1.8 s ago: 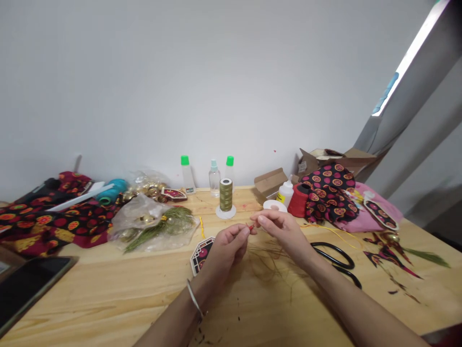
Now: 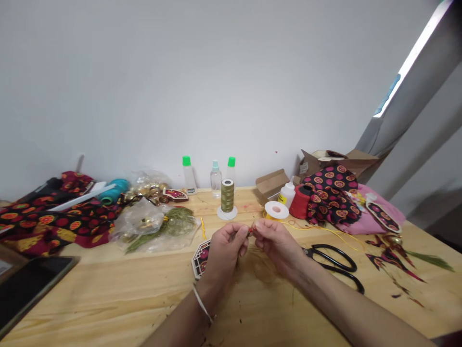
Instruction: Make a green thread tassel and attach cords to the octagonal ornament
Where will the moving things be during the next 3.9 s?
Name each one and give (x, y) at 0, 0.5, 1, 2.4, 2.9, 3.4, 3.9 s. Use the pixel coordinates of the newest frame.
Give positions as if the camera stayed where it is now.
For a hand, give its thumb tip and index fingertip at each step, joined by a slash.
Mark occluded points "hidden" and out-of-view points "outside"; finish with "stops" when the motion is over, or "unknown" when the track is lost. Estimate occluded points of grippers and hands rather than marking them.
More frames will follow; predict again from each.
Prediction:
green thread tassel: (248, 234) (244, 235) (248, 235) (226, 250) (222, 264) (281, 236) (287, 282)
left hand: (249, 226)/(248, 237) (247, 226)/(244, 235) (250, 227)/(248, 239) (223, 270)/(231, 286) (251, 233)/(268, 243) (263, 233)/(259, 207) (322, 230)/(315, 239)
right hand: (256, 225)/(259, 234) (258, 219)/(250, 223) (255, 226)/(256, 234) (235, 217)/(254, 222) (233, 212)/(245, 211) (268, 208)/(283, 210) (290, 194)/(291, 209)

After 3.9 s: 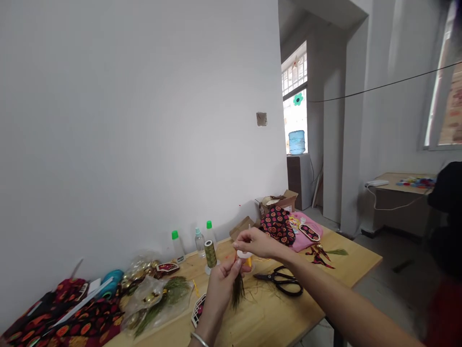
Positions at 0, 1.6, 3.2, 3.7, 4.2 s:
green thread tassel: (238, 287) (251, 283) (223, 286) (225, 286) (228, 287)
black scissors: (279, 280) (279, 280) (258, 296) (252, 296) (251, 299)
left hand: (243, 259)/(249, 264) (252, 291)/(255, 294) (227, 291)/(226, 294) unknown
right hand: (232, 248)/(238, 253) (257, 296)/(252, 297) (258, 295)/(249, 298) (254, 324)/(245, 289) (252, 325)/(243, 293)

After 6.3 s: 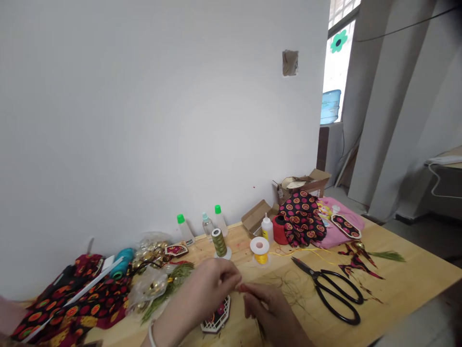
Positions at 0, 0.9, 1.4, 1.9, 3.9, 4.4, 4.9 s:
green thread tassel: (259, 326) (240, 317) hidden hidden hidden hidden hidden
clear plastic bag of gold bells and tassels: (157, 289) (157, 289) (157, 289) (157, 289) (152, 297) (156, 294) (159, 297)
left hand: (239, 275)/(240, 285) (233, 289)/(240, 296) unknown
right hand: (243, 294)/(238, 311) (237, 336)/outside outside outside/(222, 330) unknown

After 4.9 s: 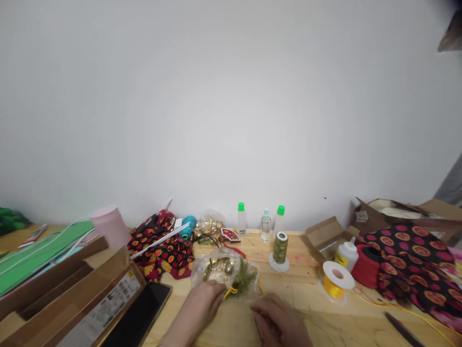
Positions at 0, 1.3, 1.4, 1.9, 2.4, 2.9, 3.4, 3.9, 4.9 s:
clear plastic bag of gold bells and tassels: (225, 273) (223, 273) (222, 273) (215, 275) (210, 279) (214, 274) (216, 275) (220, 273) (214, 271)
large gold bell: hidden hidden hidden hidden hidden (221, 253) (235, 267) (229, 319) (229, 321)
left hand: (223, 292)/(229, 296) (214, 271)/(212, 274) (214, 269)/(211, 272) (201, 262)/(199, 269) (201, 262)/(199, 271) (200, 260)/(200, 265) (206, 259)/(206, 257) (190, 253)/(191, 267) (224, 282)/(224, 294)

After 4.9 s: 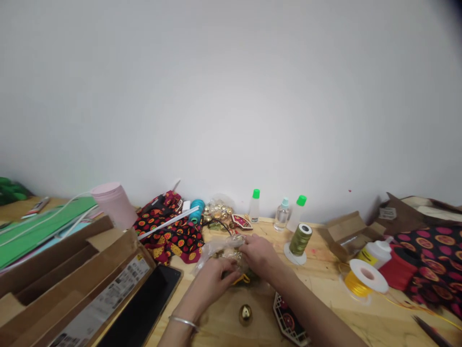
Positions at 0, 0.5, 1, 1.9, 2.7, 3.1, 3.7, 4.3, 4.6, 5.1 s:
small gold bead cap: hidden hidden (249, 255) (266, 283) hidden hidden hidden hidden (298, 287) hidden
left hand: (240, 272)/(238, 284) (241, 278)/(241, 287) (240, 271)/(240, 279) (254, 271)/(251, 252) (346, 335)/(348, 313) outside (345, 313)/(335, 319) (305, 284)/(304, 293) (298, 280)/(288, 297) (299, 282)/(296, 297)
right hand: (245, 251)/(242, 252) (244, 253)/(242, 258) (246, 246)/(246, 257) (267, 269)/(265, 283) (362, 317)/(357, 342) outside (353, 304)/(340, 301) (297, 279)/(290, 281) stops

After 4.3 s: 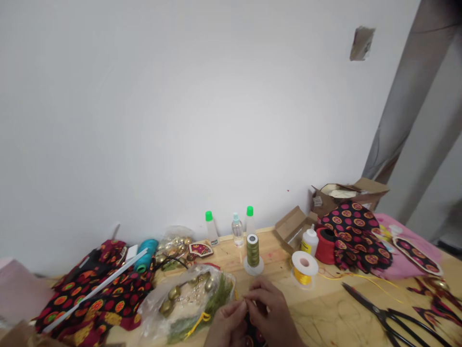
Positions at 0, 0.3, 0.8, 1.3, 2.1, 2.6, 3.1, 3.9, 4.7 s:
small gold bead cap: hidden (248, 307) hidden hidden hidden hidden hidden (254, 311) (255, 313)
left hand: (249, 303)/(253, 312) (244, 301)/(242, 323) (247, 302)/(250, 318) (244, 301)/(247, 315) (248, 302)/(254, 319) (251, 302)/(257, 312) (250, 304)/(255, 317) (255, 310)/(258, 323) (251, 305)/(259, 326)
right hand: (247, 299)/(241, 304) (249, 299)/(247, 305) (250, 300)/(245, 303) (248, 306)/(241, 301) (250, 299)/(248, 305) (252, 297)/(250, 301) (252, 300)/(248, 302) (254, 308)/(254, 317) (256, 306)/(261, 314)

